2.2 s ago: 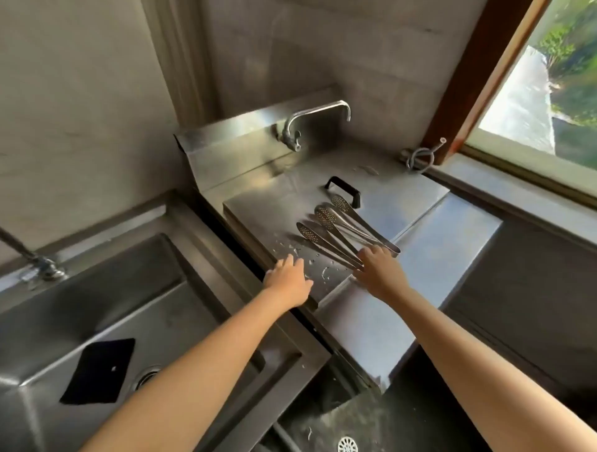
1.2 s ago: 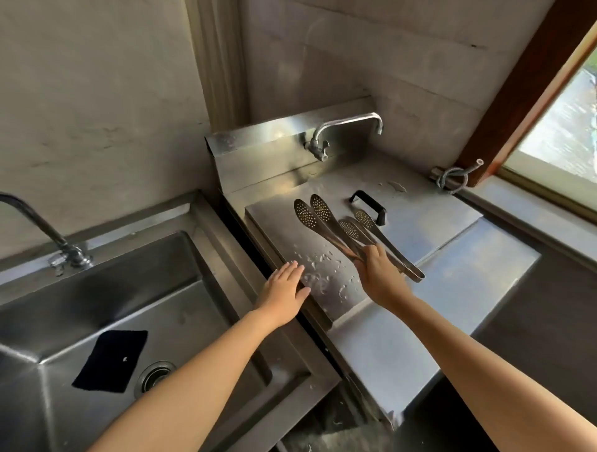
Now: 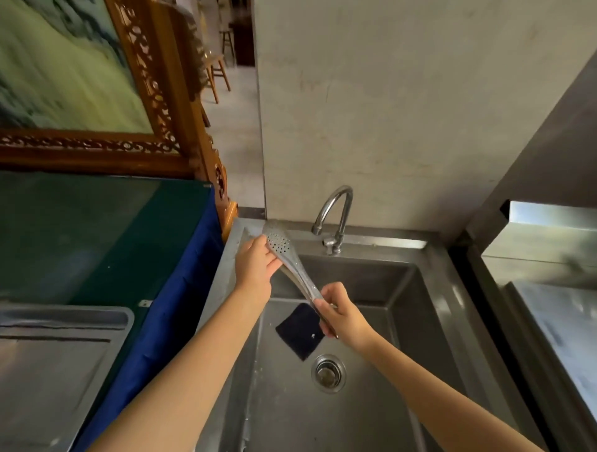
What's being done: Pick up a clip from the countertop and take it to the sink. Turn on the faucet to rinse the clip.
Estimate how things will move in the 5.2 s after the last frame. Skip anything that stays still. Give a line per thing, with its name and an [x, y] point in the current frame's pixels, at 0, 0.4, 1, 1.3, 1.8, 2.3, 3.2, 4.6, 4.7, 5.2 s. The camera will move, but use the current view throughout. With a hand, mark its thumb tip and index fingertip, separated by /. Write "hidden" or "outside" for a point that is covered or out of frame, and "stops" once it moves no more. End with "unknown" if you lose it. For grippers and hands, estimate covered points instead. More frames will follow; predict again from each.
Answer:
perforated steel tongs: [301, 279] [298, 304] [312, 308] [313, 304] [318, 300] [321, 298] [322, 290] [322, 297] [325, 298] [318, 300]
left hand: [266, 238]/[269, 234] [280, 259]/[278, 258] [296, 271]/[300, 269] [299, 268]/[301, 266] [305, 264]/[307, 262] [308, 261]/[310, 259] [316, 245]/[317, 248] [314, 247]/[319, 249] [318, 253]/[324, 255] [312, 244]/[323, 262]
right hand: [315, 301]/[323, 303] [299, 318]/[302, 322] [332, 259]/[328, 239] [336, 254]/[331, 236] [337, 249]/[331, 240] [333, 266]/[333, 261] [323, 299]/[324, 312] [324, 308]/[324, 326] [326, 304]/[324, 324] [320, 249]/[321, 260]

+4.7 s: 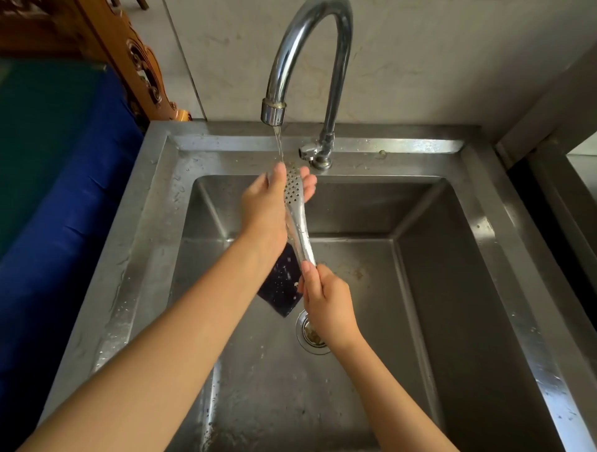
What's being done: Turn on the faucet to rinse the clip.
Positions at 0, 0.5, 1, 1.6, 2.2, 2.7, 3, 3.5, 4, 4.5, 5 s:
perforated steel tongs: [303, 247] [291, 251] [293, 225] [275, 229] [273, 208] [286, 232] [286, 210] [282, 190] [286, 201] [288, 212] [303, 231]
left hand: [285, 168]/[296, 171] [271, 151]/[295, 184] [265, 141]/[283, 171] [268, 134]/[284, 169] [261, 126]/[277, 140] [268, 136]/[288, 157] [275, 123]/[287, 137] [240, 109]/[260, 130] [240, 132]/[267, 149] [269, 141]/[271, 141] [280, 141]/[289, 151]
right hand: [305, 260]/[304, 292] [288, 160]/[292, 182] [275, 128]/[272, 156] [278, 130]/[273, 157] [274, 132]/[267, 162] [276, 137]/[269, 170] [289, 125]/[281, 149] [279, 193]/[303, 224] [297, 200]/[285, 227] [282, 217]/[297, 235] [292, 191]/[303, 213]

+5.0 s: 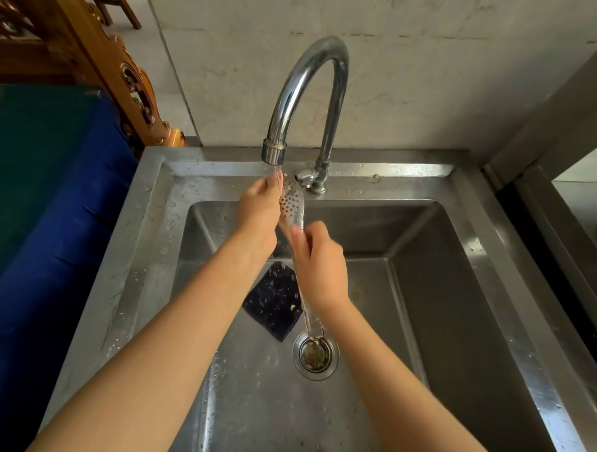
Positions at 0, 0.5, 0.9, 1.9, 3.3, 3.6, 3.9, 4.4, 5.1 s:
perforated steel tongs: [301, 261] [281, 265] [280, 255] [276, 256] [288, 211] [291, 203] [281, 225] [292, 264] [297, 269]
left hand: [278, 171]/[287, 181] [267, 166]/[290, 192] [268, 166]/[283, 189] [264, 160]/[278, 171] [278, 144]/[291, 150] [289, 181]/[300, 184] [278, 165]/[285, 162] [265, 191]/[295, 193] [296, 225]/[301, 224]
right hand: [291, 223]/[302, 244] [276, 171]/[277, 193] [280, 157]/[274, 182] [282, 180]/[278, 208] [278, 233]/[288, 242] [289, 231]/[286, 265] [284, 254]/[283, 291] [290, 291]/[297, 326] [294, 298]/[297, 330]

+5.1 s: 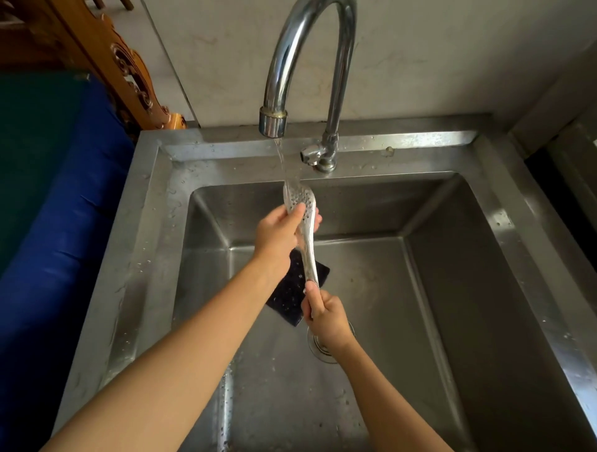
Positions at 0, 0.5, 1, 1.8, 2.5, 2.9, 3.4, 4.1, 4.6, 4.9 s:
perforated steel tongs: [308, 253] [299, 243] [296, 236] [286, 230] [275, 168] [266, 156] [250, 151] [287, 153] [282, 151] [286, 174]
left hand: [304, 206]/[309, 205] [295, 200]/[302, 203] [270, 199]/[276, 212] [274, 168]/[308, 196] [294, 166]/[303, 169] [284, 154]/[300, 148] [252, 146]/[283, 144] [297, 170]/[312, 174] [280, 165]/[296, 195] [302, 190]/[307, 191]
right hand: [306, 283]/[311, 316] [300, 266]/[302, 299] [298, 238]/[315, 268] [275, 137]/[286, 157] [306, 184]/[286, 212] [289, 151]/[277, 169] [259, 184]/[258, 148] [346, 229]/[317, 225] [325, 215]/[307, 221] [316, 235]/[311, 238]

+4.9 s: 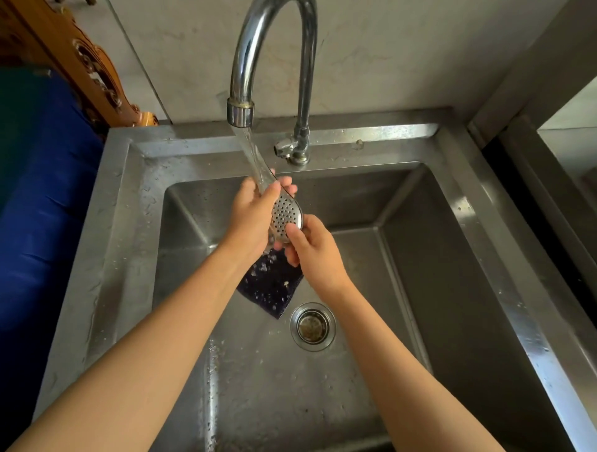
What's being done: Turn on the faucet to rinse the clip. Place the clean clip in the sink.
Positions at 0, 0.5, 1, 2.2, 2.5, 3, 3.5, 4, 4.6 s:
perforated steel tongs: [258, 166] [279, 205] [265, 198] [252, 248] [261, 242] [288, 230] [304, 241] [330, 304] [366, 323]
left hand: [276, 181]/[280, 182] [275, 119]/[300, 152] [262, 146]/[267, 126] [251, 271]/[265, 287] [262, 261]/[275, 278] [244, 194]/[251, 195] [270, 165]/[280, 182] [296, 266]/[295, 266] [307, 356]/[286, 330]
right hand: [290, 224]/[286, 227] [263, 261]/[266, 261] [268, 248]/[272, 244] [265, 214]/[237, 230] [257, 229]/[246, 237] [287, 232]/[286, 215] [303, 254]/[308, 223] [349, 327]/[355, 315] [371, 341]/[378, 338]

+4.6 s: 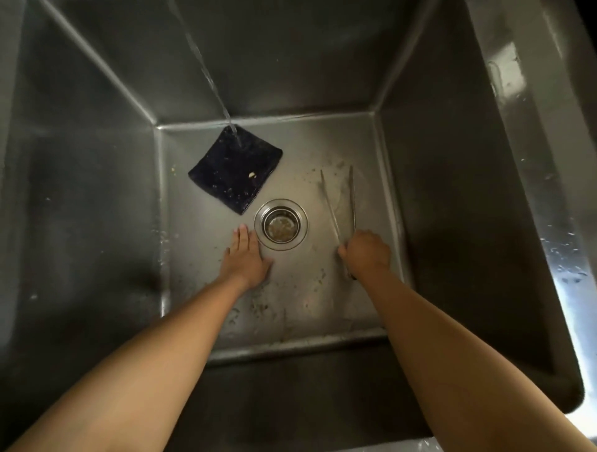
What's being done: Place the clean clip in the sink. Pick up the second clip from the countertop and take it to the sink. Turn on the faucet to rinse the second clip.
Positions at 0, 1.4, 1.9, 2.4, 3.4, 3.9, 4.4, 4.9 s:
perforated steel tongs: hidden hidden outside hidden [184, 87] [179, 60] [158, 57] [186, 78]
left hand: [270, 254]/[250, 227] outside outside unknown

